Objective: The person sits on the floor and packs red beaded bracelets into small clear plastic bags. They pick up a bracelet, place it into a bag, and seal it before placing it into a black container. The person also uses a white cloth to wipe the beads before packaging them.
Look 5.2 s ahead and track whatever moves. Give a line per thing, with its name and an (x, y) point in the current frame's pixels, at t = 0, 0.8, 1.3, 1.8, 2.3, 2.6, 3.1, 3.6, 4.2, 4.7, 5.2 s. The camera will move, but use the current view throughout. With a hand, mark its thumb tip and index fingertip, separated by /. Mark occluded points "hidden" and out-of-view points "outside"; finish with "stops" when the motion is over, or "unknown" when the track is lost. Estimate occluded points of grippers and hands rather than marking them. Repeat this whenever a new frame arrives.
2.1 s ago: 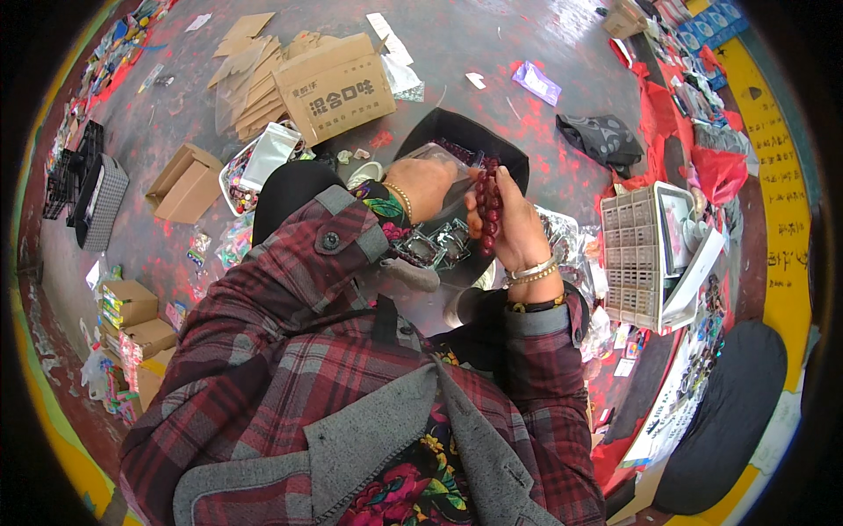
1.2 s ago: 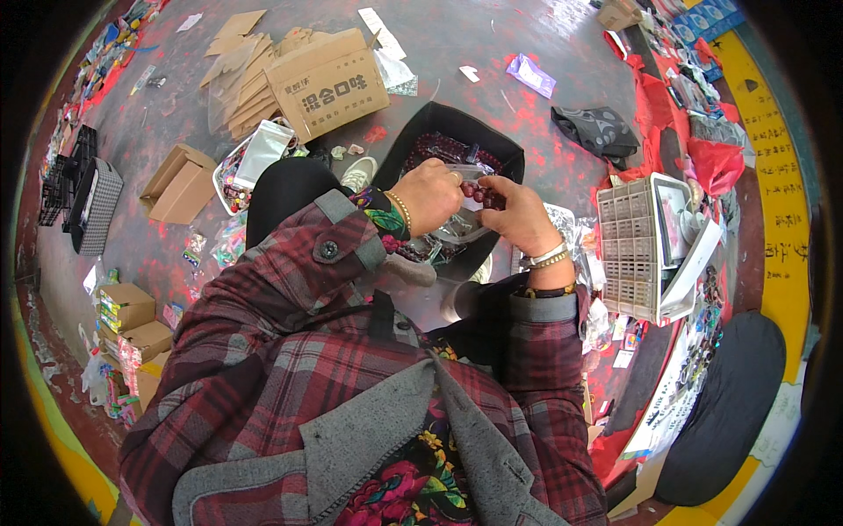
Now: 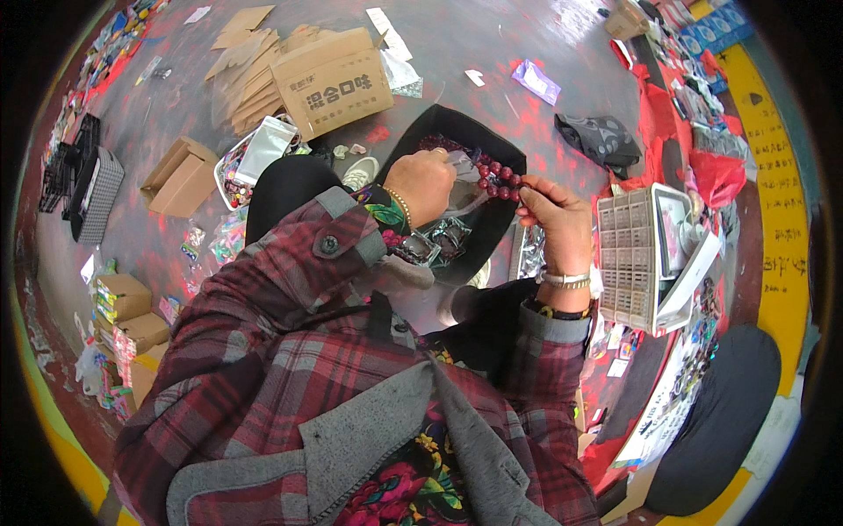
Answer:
red beaded bracelet: (498, 180) (475, 196) (472, 201) (477, 197) (475, 187) (483, 179) (484, 176) (464, 149) (469, 145) (490, 175) (486, 211)
small clear plastic bag: (462, 187) (470, 197) (469, 204) (473, 202) (481, 174) (484, 157) (508, 153) (474, 137) (474, 119) (488, 167) (485, 210)
left hand: (444, 183)/(440, 181) (451, 184)/(439, 188) (456, 202)/(446, 203) (462, 201)/(451, 203) (462, 162)/(461, 181) (466, 140)/(469, 164) (473, 152)/(483, 157) (452, 130)/(461, 140) (450, 121)/(473, 119) (440, 151)/(441, 155) (448, 159)/(453, 161)
right hand: (524, 192)/(523, 181) (498, 195)/(496, 195) (486, 194)/(485, 195) (492, 189)/(491, 187) (470, 216)/(489, 179) (472, 190)/(481, 176) (513, 179)/(501, 160) (486, 189)/(482, 192) (492, 190)/(488, 179) (506, 195)/(507, 198) (500, 208)/(504, 208)

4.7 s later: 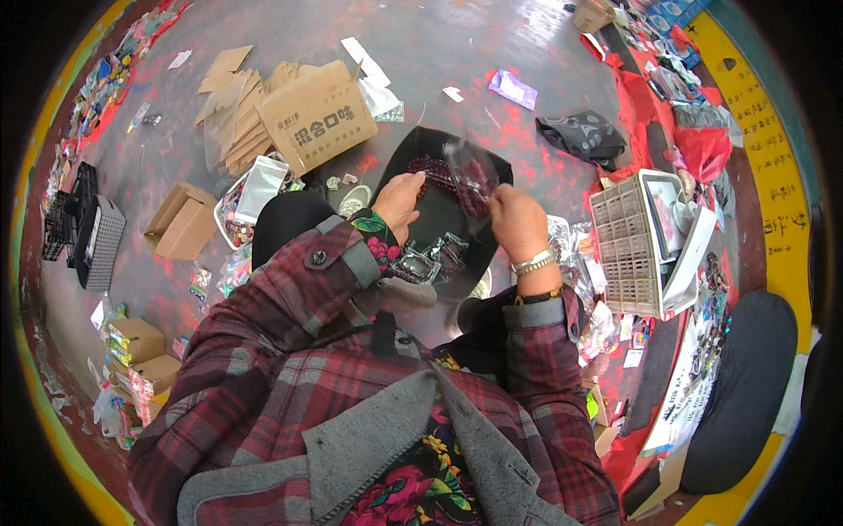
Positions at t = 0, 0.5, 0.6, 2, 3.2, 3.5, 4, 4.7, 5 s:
red beaded bracelet: (474, 188) (477, 223) (473, 239) (475, 181) (490, 178) (494, 171) (490, 174) (486, 171) (481, 175)
small clear plastic bag: (472, 180) (476, 222) (470, 237) (477, 178) (490, 178) (495, 162) (491, 168) (490, 163) (485, 168)
left hand: (424, 171)/(427, 175) (432, 179)/(438, 180) (433, 180)/(438, 181) (457, 182)/(473, 180) (457, 186)/(458, 189) (465, 198)/(465, 194) (453, 192)/(450, 188) (448, 179)/(450, 183) (446, 183)/(450, 185)
right hand: (492, 205)/(494, 208) (490, 218)/(494, 218) (490, 218)/(497, 218) (500, 183)/(488, 175) (518, 174)/(501, 168) (527, 172)/(509, 160) (547, 172)/(527, 159) (540, 175)/(524, 160) (517, 177)/(507, 172)

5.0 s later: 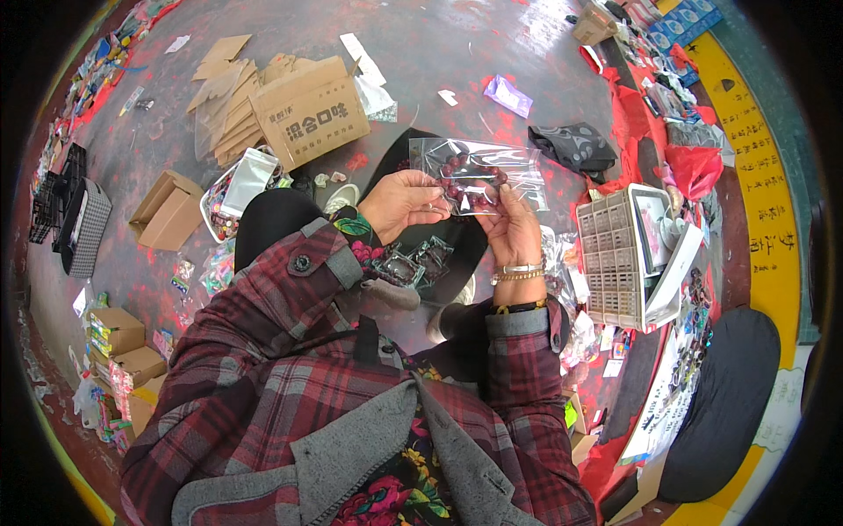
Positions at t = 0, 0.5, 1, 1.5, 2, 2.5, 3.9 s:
red beaded bracelet: (473, 183) (472, 234) (433, 157) (427, 144) (432, 158) (438, 169) (452, 205)
small clear plastic bag: (477, 176) (476, 227) (429, 156) (425, 147) (426, 162) (432, 170) (449, 209)
left hand: (438, 189)/(441, 191) (459, 217)/(473, 220) (424, 157)/(442, 152) (419, 144)/(437, 137) (414, 146)/(439, 144) (412, 144)/(436, 152) (401, 158)/(408, 161)
right hand: (508, 186)/(498, 181) (495, 202)/(489, 192) (498, 192)/(501, 187) (480, 190)/(477, 187) (491, 195)/(487, 195) (482, 196)/(475, 202) (477, 221)/(481, 222)

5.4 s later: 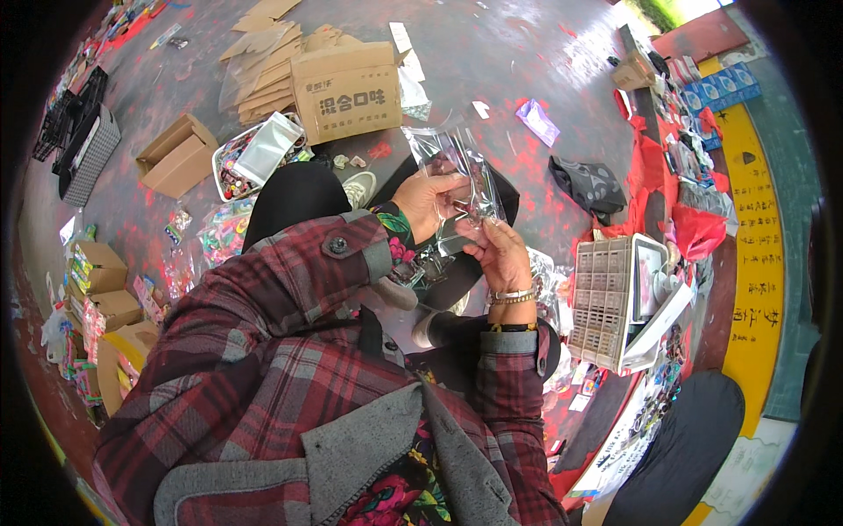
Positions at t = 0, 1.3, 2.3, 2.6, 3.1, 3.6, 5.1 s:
red beaded bracelet: (457, 195) (485, 208) (471, 209) (473, 224) (481, 237) stops
small clear plastic bag: (454, 188) (480, 216) (473, 216) (471, 224) (479, 239) (478, 236) (478, 231)
left hand: (457, 175)/(462, 168) (473, 207)/(488, 201) (479, 186)/(493, 188) (481, 201)/(491, 206) (481, 205)/(491, 215) (477, 202)/(485, 211) (489, 218)/(499, 222)
right hand: (491, 219)/(477, 218) (500, 226)/(498, 227) (488, 238)/(489, 229) (499, 225)/(494, 220) (514, 218)/(504, 210) (519, 218)/(505, 213) (494, 216)/(496, 209)

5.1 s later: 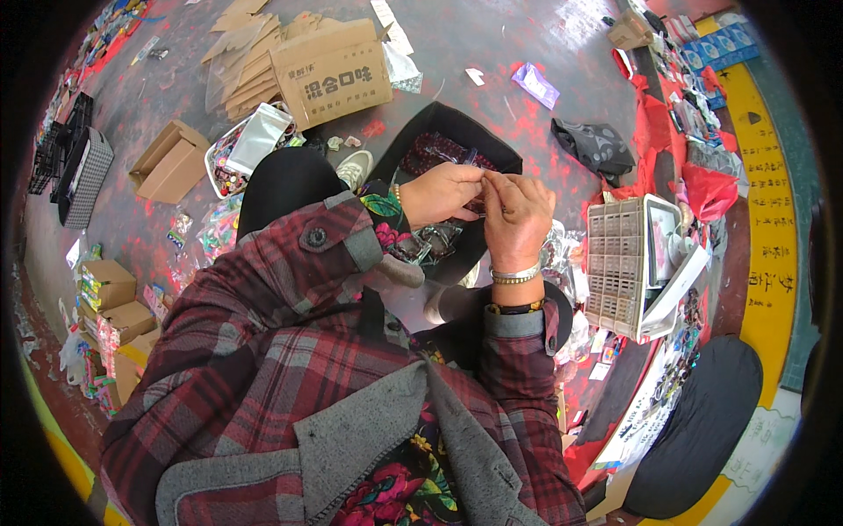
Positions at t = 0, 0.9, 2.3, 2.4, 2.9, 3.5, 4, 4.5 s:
red beaded bracelet: (476, 204) (475, 200) (453, 171) (454, 171) (452, 173) stops
small clear plastic bag: (476, 200) (488, 196) (473, 164) (473, 164) (473, 166) (472, 169) stops
left hand: (486, 185)/(498, 189) (482, 184)/(494, 188) (453, 143)/(469, 143) (454, 144)/(468, 144) (456, 149)/(469, 146) (455, 150)/(467, 146) (459, 155)/(471, 155) (463, 154)/(474, 154)
right hand: (491, 183)/(492, 174) (518, 179)/(520, 181) (512, 236)/(513, 235) (505, 236)/(507, 235) (482, 236)/(486, 230) (491, 238)/(496, 228) (494, 242)/(495, 238) (489, 253)/(490, 246)

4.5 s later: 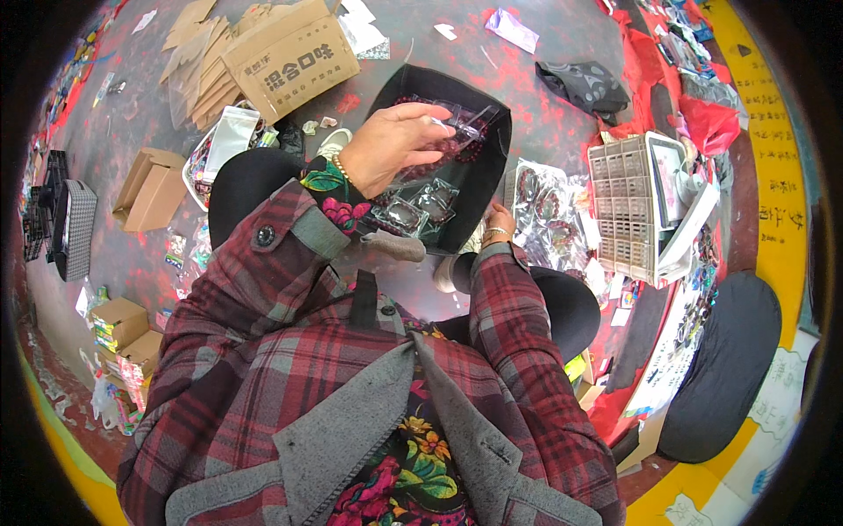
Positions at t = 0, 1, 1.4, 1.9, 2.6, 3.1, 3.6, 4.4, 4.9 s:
red beaded bracelet: (431, 147) (429, 148) (444, 144) (460, 131) (453, 125) (454, 121) (474, 133) (473, 141) (472, 144)
small clear plastic bag: (453, 135) (449, 134) (453, 128) (455, 119) (450, 107) (457, 107) (470, 123) (469, 131) (469, 134)
left hand: (434, 119)/(448, 116) (430, 119)/(445, 118) (429, 109)/(441, 105) (407, 100)/(419, 95) (427, 70)/(441, 68) (435, 71)/(449, 70) (445, 79)/(470, 78) (432, 74)/(456, 74) (439, 78)/(456, 77)
right hand: (490, 210)/(490, 202) (490, 203)/(494, 192) (575, 121)/(540, 106) (516, 121)/(511, 102) (595, 94)/(580, 117) (543, 104)/(537, 102) (518, 117)/(515, 90) (519, 107)/(509, 100) (525, 103)/(516, 94)

